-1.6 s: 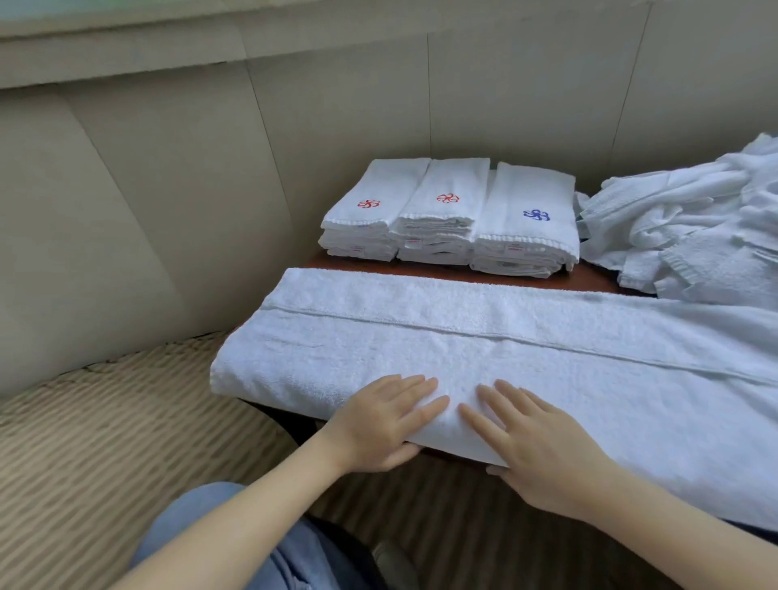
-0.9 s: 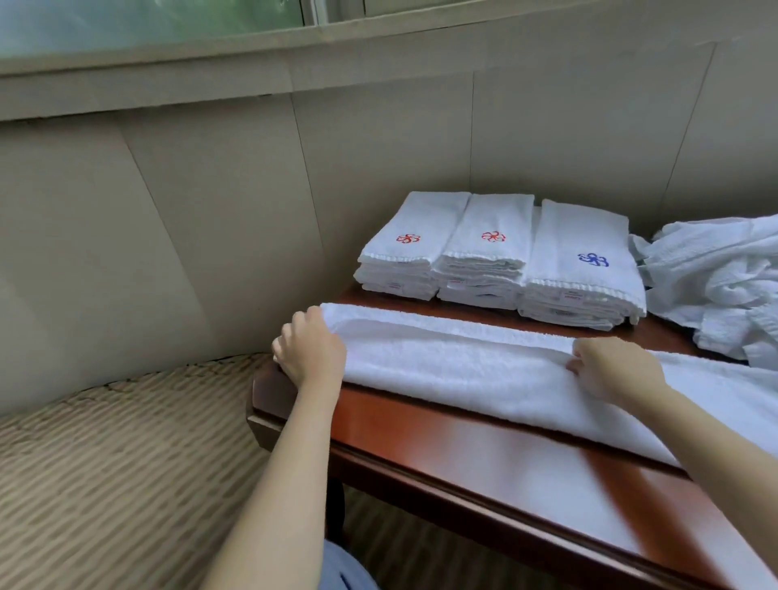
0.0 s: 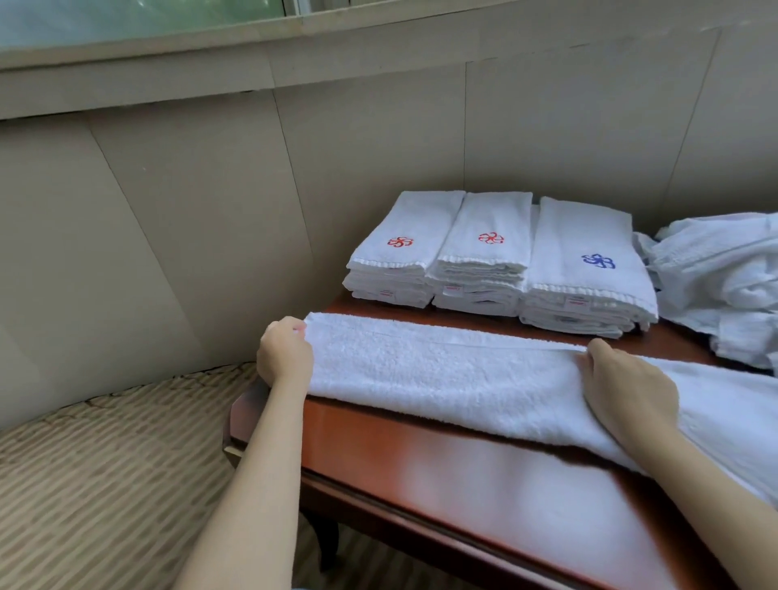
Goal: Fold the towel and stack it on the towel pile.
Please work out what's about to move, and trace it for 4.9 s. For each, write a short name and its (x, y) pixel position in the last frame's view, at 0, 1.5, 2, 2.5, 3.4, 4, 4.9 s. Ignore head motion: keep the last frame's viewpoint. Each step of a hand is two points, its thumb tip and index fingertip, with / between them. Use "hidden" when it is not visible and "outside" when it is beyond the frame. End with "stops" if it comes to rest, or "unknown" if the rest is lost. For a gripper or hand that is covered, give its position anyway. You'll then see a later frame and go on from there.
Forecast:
white towel with purple flower: (547, 393) (500, 379) (516, 384) (585, 431) (555, 421) (527, 412) (563, 418)
left hand: (284, 342)/(301, 330) (611, 335)/(605, 346) (588, 334)/(582, 341) (495, 373)/(500, 371) (388, 332)/(404, 339) (371, 312)/(375, 319) (381, 325)/(360, 315)
right hand: (595, 355)/(606, 372) outside (734, 400)/(729, 395) (683, 400)/(737, 427) (615, 384)/(591, 367) (556, 367)/(536, 354) (496, 383)/(491, 359)

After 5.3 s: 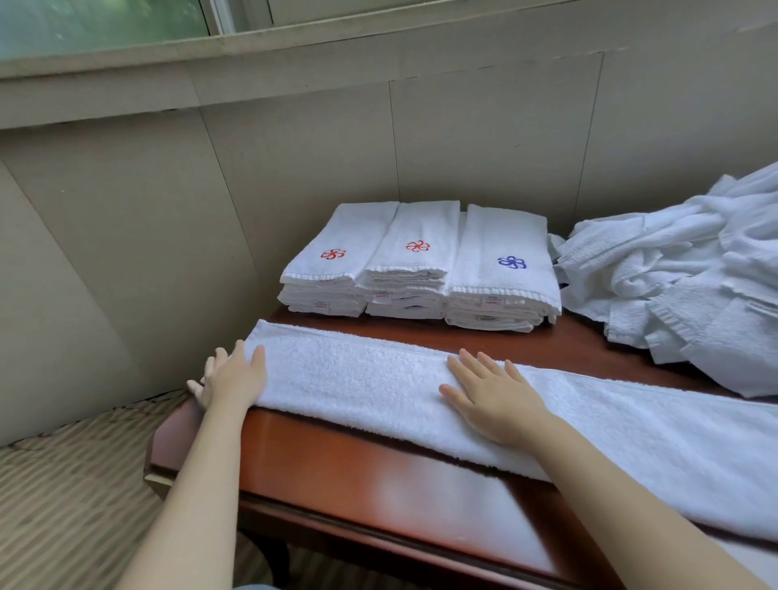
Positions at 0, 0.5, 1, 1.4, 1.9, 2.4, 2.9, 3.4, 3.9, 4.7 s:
white towel with purple flower: (504, 411) (492, 409) (544, 431) (565, 422) (589, 412) (621, 422) (562, 399) (564, 404) (555, 405) (590, 319)
left hand: (252, 348)/(232, 343) (269, 372)/(258, 375) (441, 331)/(445, 276) (457, 348)/(473, 348) (451, 349)/(424, 345) (498, 369)/(467, 346) (442, 350)/(400, 345) (456, 370)/(438, 381) (457, 381)/(449, 382) (526, 322)/(490, 293)
right hand: (444, 384)/(449, 353) (438, 419)/(434, 385) (570, 316)/(521, 350) (574, 379)/(576, 390) (706, 382)/(698, 370) outside (732, 380)/(728, 384) (747, 422)/(761, 416) (627, 396)/(628, 368) (637, 271)/(591, 278)

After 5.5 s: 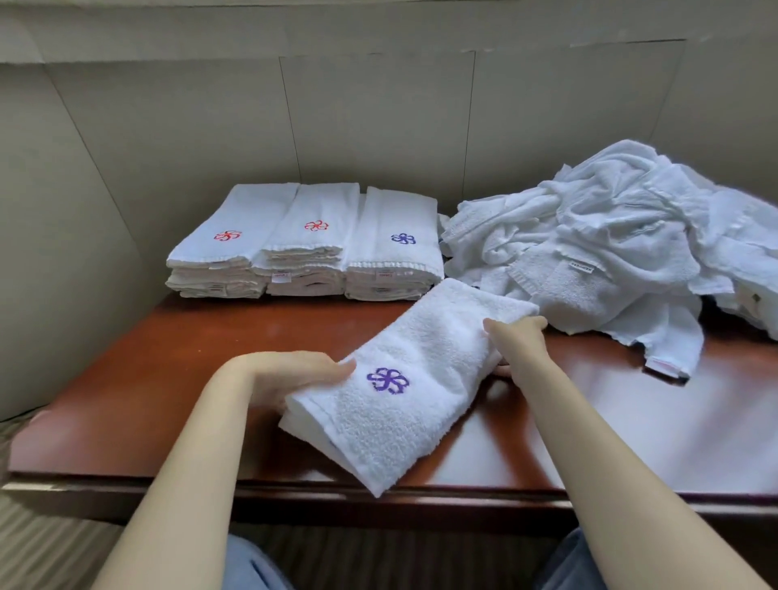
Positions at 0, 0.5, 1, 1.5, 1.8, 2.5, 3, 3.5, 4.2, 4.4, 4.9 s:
white towel with purple flower: (411, 375) (402, 375) (398, 343) (378, 352) (378, 349) (367, 351) (353, 357) (359, 386) (392, 417) (388, 403) (403, 276)
left hand: (362, 366)/(358, 394) (321, 353)/(313, 380) (306, 330)/(308, 332) (255, 337)/(237, 363) (268, 353)/(259, 363) (228, 377)/(249, 357) (243, 364)/(208, 321) (262, 398)/(266, 406) (354, 329)/(342, 341) (364, 305)/(374, 320) (367, 189)/(359, 172)
right hand: (481, 326)/(515, 326) (471, 327)/(504, 323) (432, 349)/(452, 338) (340, 398)/(342, 364) (295, 422)/(307, 395) (276, 400)/(277, 389) (443, 325)/(457, 301) (442, 325)/(472, 321) (409, 339)/(421, 335) (409, 327)/(413, 296) (437, 192)/(435, 191)

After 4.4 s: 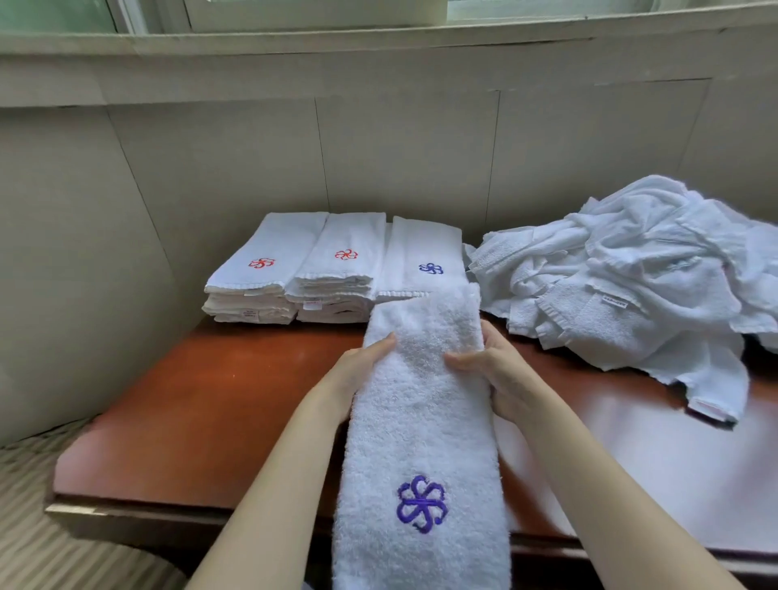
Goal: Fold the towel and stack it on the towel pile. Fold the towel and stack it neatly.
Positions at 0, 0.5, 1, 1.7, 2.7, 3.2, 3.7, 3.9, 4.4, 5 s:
white towel with purple flower: (423, 438) (442, 305) (456, 172) (418, 251) (417, 238) stops
left hand: (398, 336)/(406, 351) (404, 224)/(396, 208) (407, 82)/(392, 65) (384, 220)/(380, 210) (395, 244)/(387, 240) (393, 224)/(388, 225) (391, 283)/(387, 267) (394, 313)/(384, 279) (504, 315)/(499, 297) (696, 272)/(698, 256)
right hand: (443, 360)/(447, 328) (472, 228)/(471, 227) (494, 78)/(509, 77) (443, 226)/(445, 215) (428, 238)/(436, 230) (416, 229)/(417, 220) (433, 295)/(446, 269) (463, 334)/(466, 296) (653, 297)/(640, 287) (742, 264)/(739, 270)

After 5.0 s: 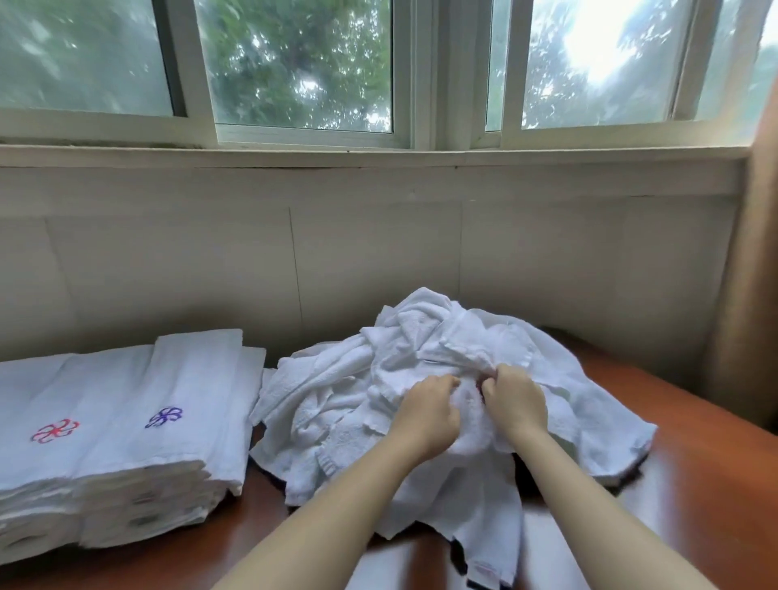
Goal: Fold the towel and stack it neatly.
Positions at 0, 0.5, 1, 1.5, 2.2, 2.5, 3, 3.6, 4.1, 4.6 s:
white towel with red flower: (486, 371) (493, 379) (340, 481) outside outside outside outside outside outside outside
left hand: (455, 398)/(458, 377) (426, 388)/(437, 388) (98, 373)/(157, 402) outside outside outside unknown
right hand: (495, 378)/(495, 383) (443, 423)/(436, 431) (445, 475)/(448, 423) outside outside/(196, 485) outside (65, 405)/(19, 405) (213, 229)/(208, 226) (280, 290)/(258, 287) (312, 125)/(303, 142)

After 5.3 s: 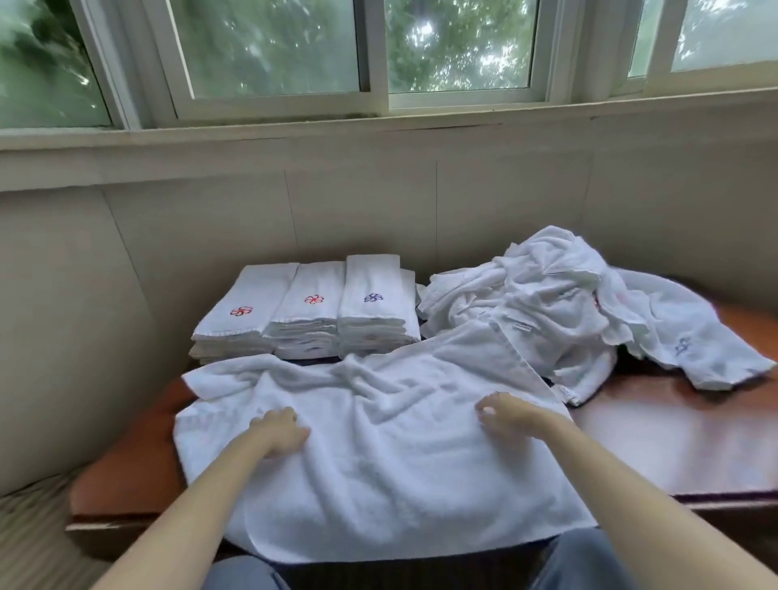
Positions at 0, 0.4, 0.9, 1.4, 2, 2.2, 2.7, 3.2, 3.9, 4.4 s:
white towel with red flower: (383, 444) (379, 449) (366, 454) (343, 439) (349, 441) (346, 449) (347, 445) (364, 440) (359, 434) (366, 445)
left hand: (305, 428)/(286, 421) (280, 415)/(232, 410) (262, 412)/(246, 397) (239, 382)/(210, 392) (166, 428)/(155, 426) (134, 449)/(126, 448) (271, 386)/(280, 378) (306, 377)/(309, 353) (290, 352)/(290, 339) (277, 383)/(258, 368)
right hand: (479, 414)/(476, 404) (482, 424)/(493, 401) (413, 399)/(414, 392) (384, 382)/(391, 384) (386, 388)/(389, 384) (388, 393)/(387, 388) (385, 385)/(398, 404) (435, 363)/(425, 352) (439, 356)/(441, 352) (452, 363)/(454, 351)

